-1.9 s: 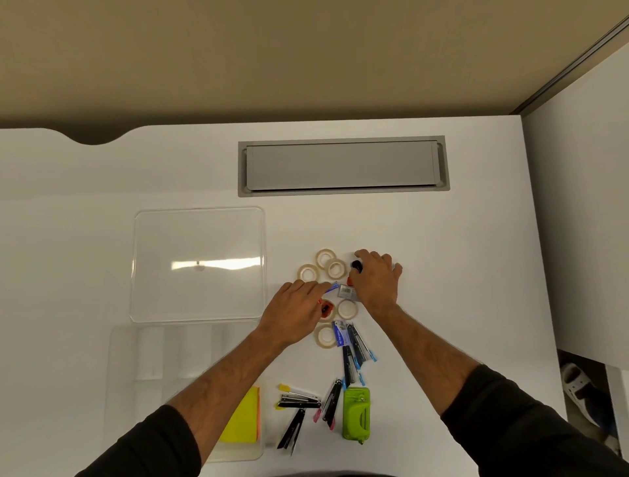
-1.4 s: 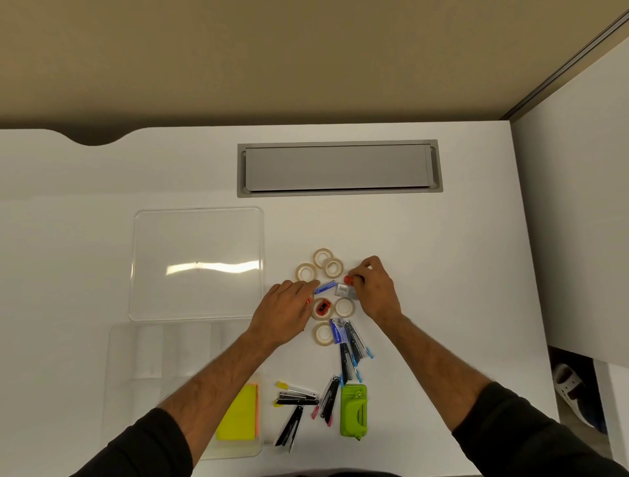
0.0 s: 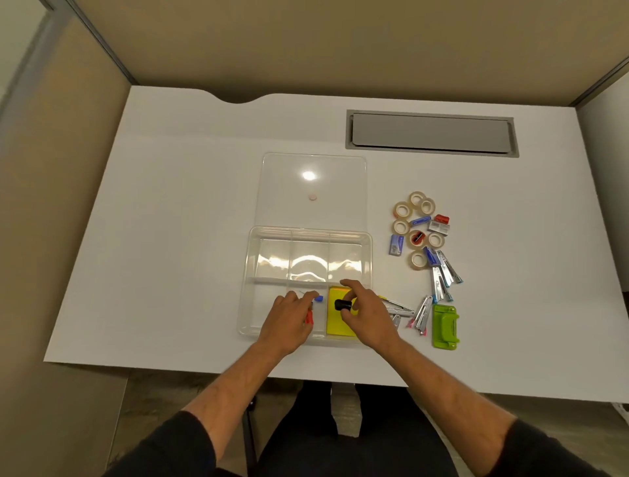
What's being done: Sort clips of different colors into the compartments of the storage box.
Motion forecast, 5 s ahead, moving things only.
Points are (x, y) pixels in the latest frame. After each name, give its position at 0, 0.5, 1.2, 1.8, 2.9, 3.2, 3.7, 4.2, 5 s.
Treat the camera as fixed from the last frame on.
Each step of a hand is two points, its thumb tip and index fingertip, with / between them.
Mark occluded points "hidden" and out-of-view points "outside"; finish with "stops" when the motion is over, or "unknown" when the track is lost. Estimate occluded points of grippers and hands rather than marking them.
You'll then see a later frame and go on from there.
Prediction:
black clip: (342, 305) (321, 312) (321, 301) stops
red clip with dark center: (418, 238) (418, 238) (418, 238) (418, 238) (418, 234) (418, 233) (421, 231) (423, 240) (351, 273)
red clip: (442, 218) (442, 218) (442, 218) (442, 218) (442, 218) (443, 218) (448, 237) (452, 243) (402, 271)
left hand: (312, 323)/(318, 294) (308, 316)/(305, 288) (342, 301)/(340, 267) (414, 263)/(411, 225) (415, 242)/(425, 230) (420, 230)/(423, 222) (423, 231)/(426, 222) (426, 243)/(427, 235) (346, 276)/(357, 265)
right hand: (343, 312)/(339, 283) (319, 317)/(318, 283) (363, 289)/(365, 258) (427, 263)/(440, 224) (453, 229)/(450, 213) (448, 224)/(443, 209) (452, 233)/(449, 232) (462, 251)/(456, 242) (393, 282)/(393, 269)

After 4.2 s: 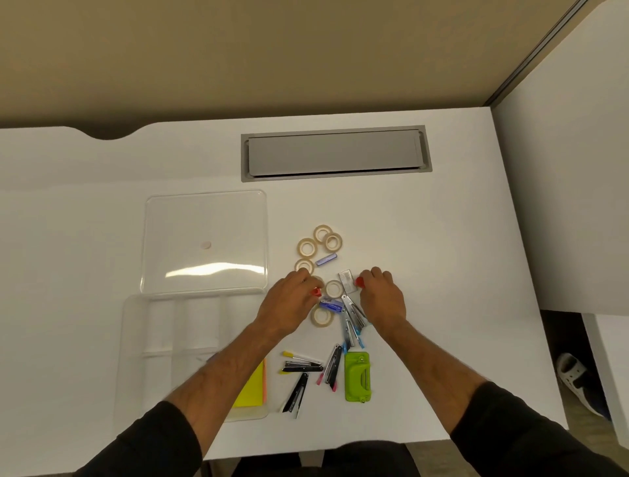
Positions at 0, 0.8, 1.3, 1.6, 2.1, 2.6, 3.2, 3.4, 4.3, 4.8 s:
red clip with dark center: (317, 292) (220, 358) (183, 398) (191, 398) (183, 395) (183, 395) hidden hidden hidden hidden
red clip: (360, 282) (277, 348) (224, 384) (221, 391) (197, 397) (203, 396) hidden hidden hidden hidden
left hand: (318, 298)/(321, 286) (215, 362)/(227, 347) (185, 393)/(194, 382) (191, 393)/(199, 370) (177, 393)/(179, 360) (185, 402)/(184, 363) (257, 386)/(262, 351) (275, 372)/(278, 336) (302, 307)/(304, 277) (296, 303)/(301, 284)
right hand: (369, 292)/(363, 281) (268, 364)/(266, 349) (222, 397)/(216, 382) (226, 401)/(215, 393) (198, 407)/(199, 396) (211, 400)/(212, 374) (293, 377)/(296, 352) (312, 367)/(317, 342) (339, 303)/(340, 293) (334, 309)/(335, 296)

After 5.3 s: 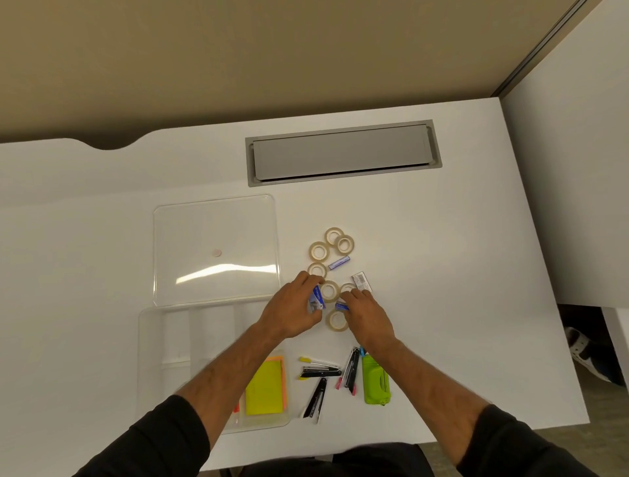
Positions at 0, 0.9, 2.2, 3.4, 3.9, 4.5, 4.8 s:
small blue staple box: (316, 298) (321, 300) (305, 320) (220, 394) (158, 423) (129, 420) (130, 415)
small blue staple box: (342, 306) (330, 298) (313, 317) (234, 383) (177, 410) (149, 407) (150, 402)
small blue and white staple box: (362, 281) (362, 281) (361, 279) (258, 355) (197, 399) (171, 398) (174, 397)
left hand: (323, 312)/(322, 283) (331, 314)/(326, 279) (316, 335)/(311, 295) (234, 412)/(225, 367) (177, 439)/(150, 395) (147, 431)/(121, 393) (146, 425)/(125, 385)
right hand: (349, 311)/(344, 299) (335, 306)/(335, 301) (377, 301)/(361, 272) (251, 384)/(250, 352) (184, 434)/(186, 400) (161, 420)/(156, 365) (158, 414)/(164, 387)

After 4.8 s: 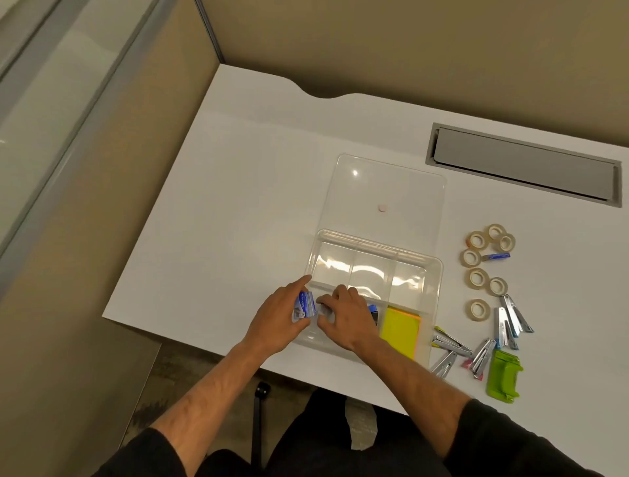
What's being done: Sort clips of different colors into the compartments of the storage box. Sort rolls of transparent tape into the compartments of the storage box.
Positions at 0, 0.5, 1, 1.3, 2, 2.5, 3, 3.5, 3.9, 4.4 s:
small blue staple box: (301, 305) (302, 308) (318, 315) (312, 314) (310, 315) (321, 315) (317, 315) stops
small blue staple box: (310, 304) (310, 307) (327, 314) (329, 315) (321, 313) stops
left hand: (314, 318)/(307, 278) (314, 323)/(306, 283) (335, 332)/(325, 285) (325, 334)/(318, 287) (322, 333)/(317, 289) (327, 330)/(328, 285) (371, 322)/(367, 277) (475, 318)/(467, 268) (520, 307)/(509, 260) (504, 268)/(505, 246)
right hand: (318, 315)/(320, 298) (315, 324)/(327, 313) (328, 316)/(327, 308) (332, 319)/(333, 303) (349, 303)/(345, 297) (362, 318)/(355, 312) (388, 314)/(385, 301) (489, 312)/(495, 284) (537, 303)/(541, 276) (529, 277)/(537, 259)

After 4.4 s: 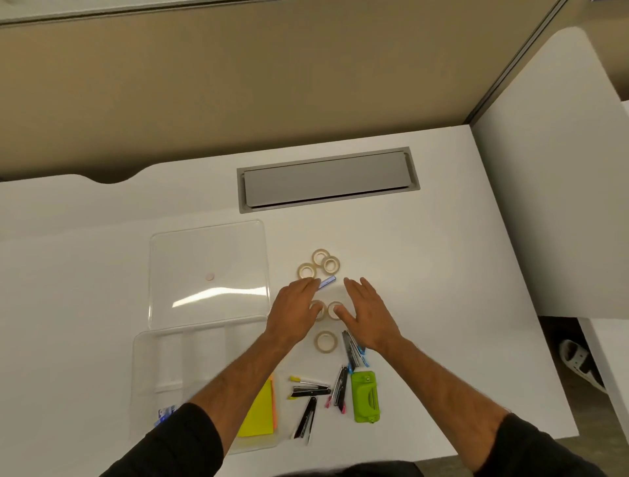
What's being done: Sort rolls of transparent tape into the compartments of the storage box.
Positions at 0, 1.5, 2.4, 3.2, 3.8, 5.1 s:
small blue staple box: (326, 282) (297, 307) (178, 417) (165, 425) stops
roll of transparent tape: (335, 310) (332, 308) (241, 386) (195, 405) (169, 373) (171, 368)
left hand: (318, 303)/(316, 279) (292, 313)/(295, 296) (182, 426)/(177, 406) (161, 435)/(160, 417) (138, 423)/(133, 396) (286, 352)/(290, 327)
right hand: (338, 305)/(348, 279) (334, 319)/(333, 311) (227, 407)/(229, 380) (175, 428)/(178, 396) (156, 392)/(155, 359) (315, 368)/(315, 342)

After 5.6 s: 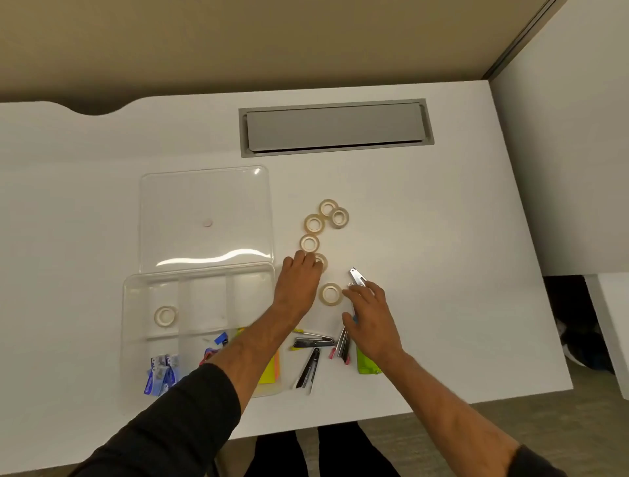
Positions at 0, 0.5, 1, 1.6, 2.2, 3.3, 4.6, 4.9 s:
roll of transparent tape: (318, 263) (305, 270) (283, 259) (266, 251) (254, 257) (160, 313) (98, 335) (107, 331)
roll of transparent tape: (330, 294) (329, 293) (323, 266) (308, 243) (303, 247) (206, 306) (149, 313) (148, 314)
roll of transparent tape: (310, 243) (310, 243) (310, 243) (306, 247) (302, 251) (193, 316) (126, 325) (124, 327)
left hand: (308, 283)/(314, 271) (300, 281)/(297, 277) (280, 271)/(275, 265) (264, 261)/(260, 253) (256, 272)/(251, 264) (161, 328)/(148, 291) (109, 350)/(86, 328) (116, 345)/(99, 320)
right hand: (349, 315)/(346, 291) (334, 309)/(333, 299) (323, 282)/(325, 271) (310, 255)/(314, 252) (298, 259)/(303, 254) (199, 323)/(205, 315) (153, 325)/(144, 280) (158, 322)/(143, 278)

